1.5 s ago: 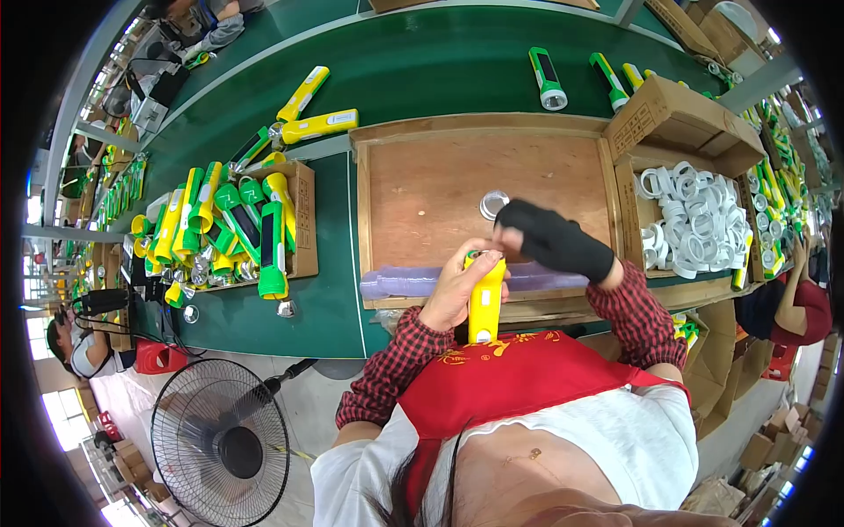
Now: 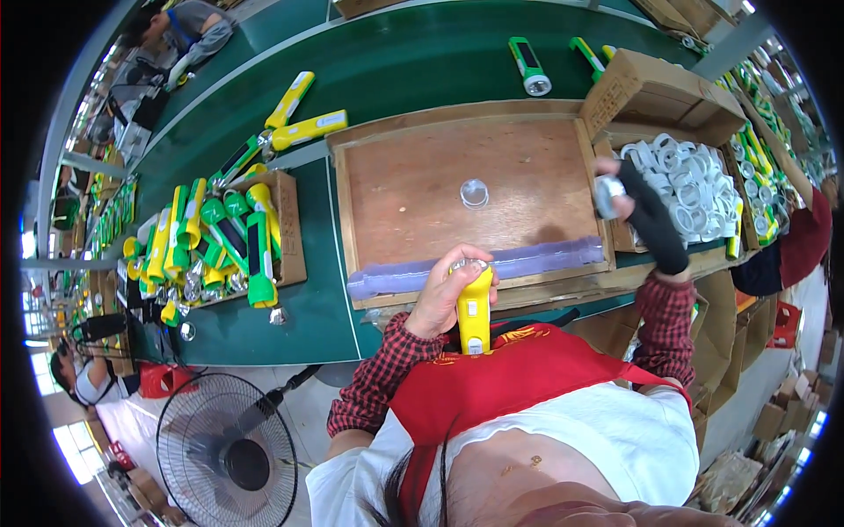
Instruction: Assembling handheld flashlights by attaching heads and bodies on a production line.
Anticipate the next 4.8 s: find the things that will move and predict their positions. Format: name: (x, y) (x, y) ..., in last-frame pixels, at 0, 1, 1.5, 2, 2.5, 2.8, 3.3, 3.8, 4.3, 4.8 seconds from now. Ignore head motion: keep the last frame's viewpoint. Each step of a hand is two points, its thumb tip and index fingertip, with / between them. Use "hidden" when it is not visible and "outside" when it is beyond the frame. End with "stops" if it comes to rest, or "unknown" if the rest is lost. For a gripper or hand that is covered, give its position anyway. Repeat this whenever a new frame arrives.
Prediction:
yellow and green flashlight: (473, 307) (482, 263) (482, 220) (461, 138) (516, 57) (535, 61) stops
yellow and green flashlight: (309, 129) (309, 129) (309, 129) (309, 129) (309, 129) (274, 81) (410, 265) (463, 306) (468, 304) (475, 301)
white plastic ring: (607, 196) (496, 215) (496, 197) (474, 108) (528, 88) (549, 81) stops
left hand: (476, 265)/(487, 260) (506, 291)/(494, 262) (485, 250)/(463, 221) (472, 173)/(435, 151) (312, 115)/(302, 126) (310, 68)/(278, 74) (428, 179)/(426, 173) (465, 252)/(469, 249) (455, 250)/(472, 248) (486, 261)/(488, 254)
right hand: (616, 200)/(601, 164) (482, 234)/(489, 205) (482, 211)/(491, 181) (451, 117)/(458, 104) (510, 87)/(513, 83) (444, 69)/(445, 65) (444, 174)/(430, 163) (488, 199)/(493, 181) (498, 234)/(489, 205) (635, 197)/(652, 202)

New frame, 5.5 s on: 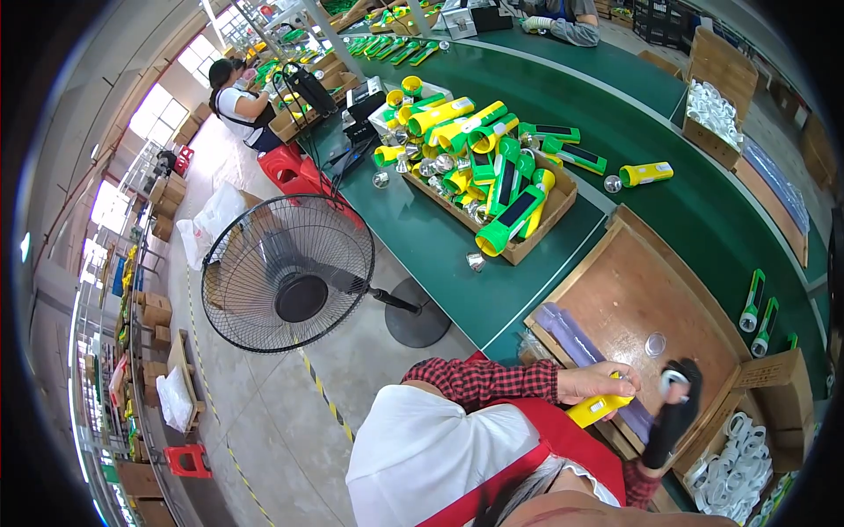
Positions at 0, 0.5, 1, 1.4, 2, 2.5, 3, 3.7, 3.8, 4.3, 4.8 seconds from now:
yellow and green flashlight: (600, 404) (599, 405) (663, 359) (656, 350) (657, 339) (650, 339) (665, 336) (642, 376) (656, 363) (677, 331) (746, 269)
yellow and green flashlight: (646, 174) (646, 174) (646, 174) (646, 174) (646, 174) (646, 174) (646, 174) (646, 174) (646, 174) (646, 174) (680, 197)
white plastic ring: (674, 385) (623, 394) (691, 344) (683, 343) (684, 334) (684, 340) hidden hidden hidden hidden (745, 287)
left hand: (634, 391)/(637, 390) (630, 370)/(632, 397) (636, 396)/(645, 372) (635, 370)/(640, 347) (630, 353)/(638, 326) (622, 344)/(633, 324) (641, 361)/(649, 332) (632, 393)/(646, 383) (632, 391)/(647, 380) (650, 353)/(652, 339) (665, 199)/(658, 203)
right hand: (672, 387)/(677, 373) (607, 396)/(625, 375) (678, 346)/(691, 338) (668, 342)/(690, 333) (671, 325)/(681, 321) (677, 325)/(670, 332) (696, 322)/(684, 313) (706, 352)/(696, 343) (703, 351)/(696, 341) (713, 313)/(693, 316) (735, 287)/(752, 280)

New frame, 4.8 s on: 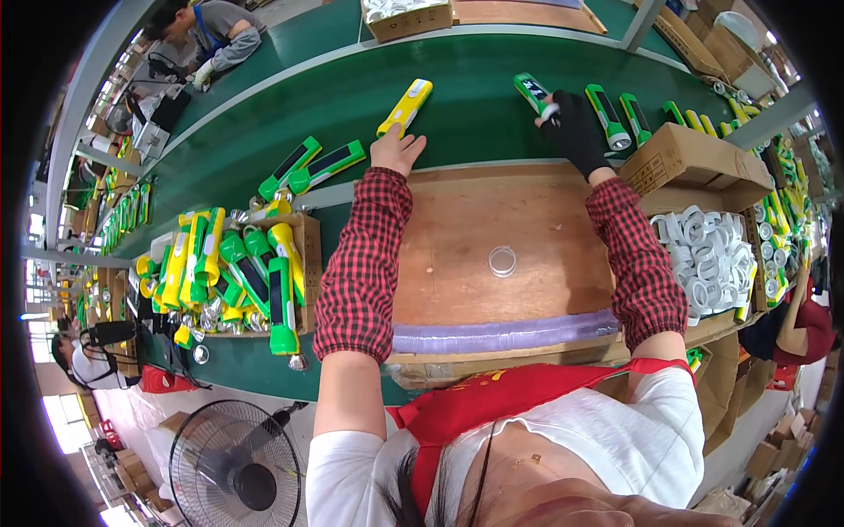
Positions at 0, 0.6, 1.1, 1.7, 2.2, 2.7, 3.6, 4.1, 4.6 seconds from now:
yellow and green flashlight: (535, 96) (578, 133) stops
yellow and green flashlight: (405, 108) (476, 201) (494, 356) (488, 371) (487, 368) (504, 370) (493, 384) (491, 385) (513, 382)
white plastic ring: (549, 113) (596, 166) stops
white plastic ring: hidden hidden hidden hidden hidden hidden (521, 318) (494, 354) (546, 325)
left hand: (396, 121)/(398, 127) (465, 147)/(447, 133) (503, 305)/(506, 298) (488, 324)/(496, 317) (486, 320)/(493, 314) (510, 328)/(513, 318) (504, 353)/(509, 337) (460, 318)/(514, 326) (509, 397)/(528, 381)
right hand: (538, 123)/(551, 100) (512, 128)/(505, 125) (519, 314)/(506, 296) (502, 264)/(507, 239) (514, 265)/(519, 247) (535, 337)/(534, 314) (518, 329)/(514, 301) (489, 375)/(489, 347) (535, 353)/(541, 317)

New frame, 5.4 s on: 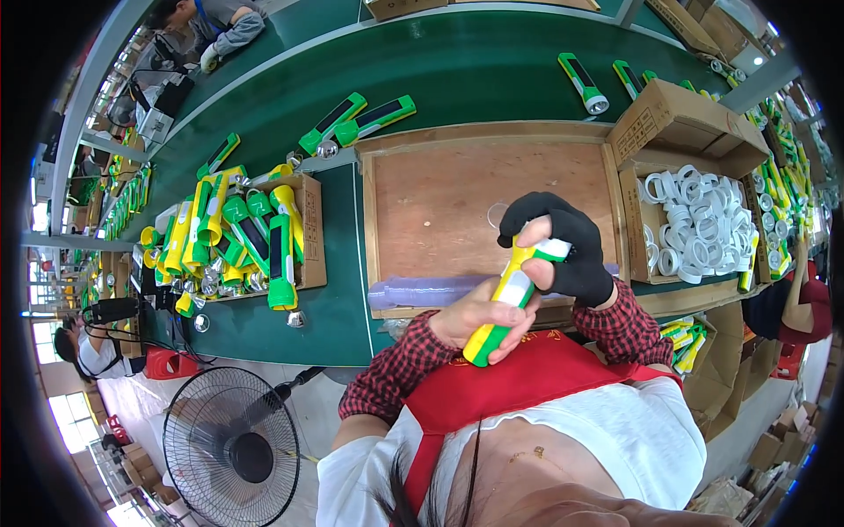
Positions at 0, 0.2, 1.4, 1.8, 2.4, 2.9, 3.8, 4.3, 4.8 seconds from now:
yellow and green flashlight: (508, 300) (514, 238) (513, 223) (511, 224) (491, 194) (552, 73) (579, 92) stops
green and yellow solar flashlight: (376, 119) (376, 119) (376, 119) (376, 119) (376, 119) (401, 108) (468, 268) (494, 327) (521, 321)
white plastic ring: (550, 249) (532, 215) (534, 192) (534, 203) hidden hidden (589, 113) stops
clear round lens: (498, 216) (498, 216) (498, 216) (498, 216) (498, 216) (498, 216) (498, 215) (498, 214) (514, 274)
left hand: (521, 317)/(530, 314) (515, 265)/(498, 252) (514, 266)/(495, 231) (505, 266)/(493, 240) (492, 231)/(466, 211) (370, 112)/(372, 119) (478, 212)/(494, 211) (490, 270)/(499, 267) (497, 268)/(510, 264)
right hand: (521, 265)/(519, 241) (510, 227)/(514, 207) (511, 210)/(518, 176) (517, 211)/(526, 187) (499, 153)/(491, 160) (546, 95)/(553, 71) (495, 228)/(482, 213) (507, 229)/(505, 218) (527, 294)/(525, 276)

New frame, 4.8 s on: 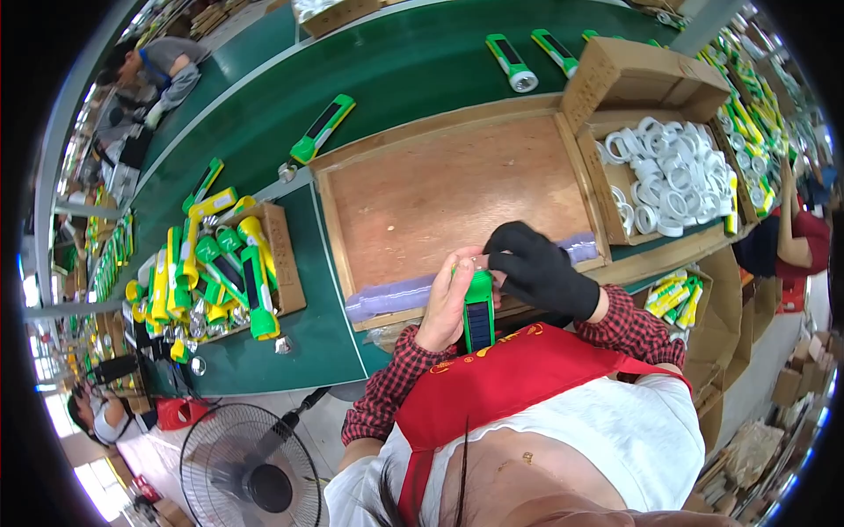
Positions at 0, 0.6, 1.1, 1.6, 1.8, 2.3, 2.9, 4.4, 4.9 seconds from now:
green and yellow solar flashlight: (479, 311) (494, 313) (496, 322) (489, 321) (490, 318) (482, 318) (465, 310) (436, 326) (432, 333)
white plastic ring: hidden (619, 193) (511, 238) (488, 269) (487, 263) (498, 167) (508, 170) (497, 164) (463, 261)
clear round lens: (480, 262) (492, 280) (507, 294) (508, 301) (508, 297) (494, 288) (472, 275) hidden hidden
left hand: (464, 259)/(478, 252) (506, 283)/(506, 269) (519, 307)/(520, 282) (520, 317)/(514, 297) (520, 311)/(519, 292) (508, 298)/(509, 281) (479, 276)/(486, 266) (471, 259)/(476, 251) (468, 265)/(483, 247)
right hand: (500, 279)/(493, 262) (631, 209)/(627, 197) (516, 256)/(519, 228) (497, 283)/(489, 281) (498, 277)/(486, 268) (502, 175)/(500, 179) (509, 189)/(508, 176) (500, 180)/(496, 158) (474, 264)/(462, 254)

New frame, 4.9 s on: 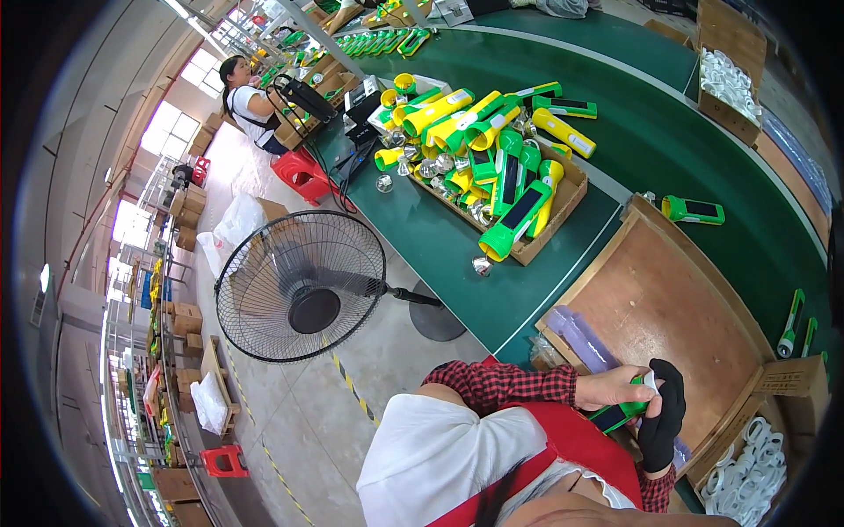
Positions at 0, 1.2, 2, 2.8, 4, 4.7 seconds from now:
green and yellow solar flashlight: (620, 410) (644, 423) (725, 318) (791, 280) (788, 315) (788, 315)
green and yellow solar flashlight: (694, 211) (694, 211) (694, 211) (741, 284) (624, 421) (635, 438)
white plastic ring: (651, 383) (696, 428) (751, 309) hidden (779, 329) (779, 329)
left hand: (654, 391)/(660, 388) (640, 441)/(646, 443) (709, 330)/(709, 291) (753, 253)/(740, 220) (651, 396)/(650, 398) (656, 437)/(658, 431)
right hand: (657, 395)/(653, 378) (679, 418)/(695, 403) (763, 302)/(750, 301) (780, 275)/(766, 275) (658, 454)/(682, 445) (663, 459)/(686, 444)

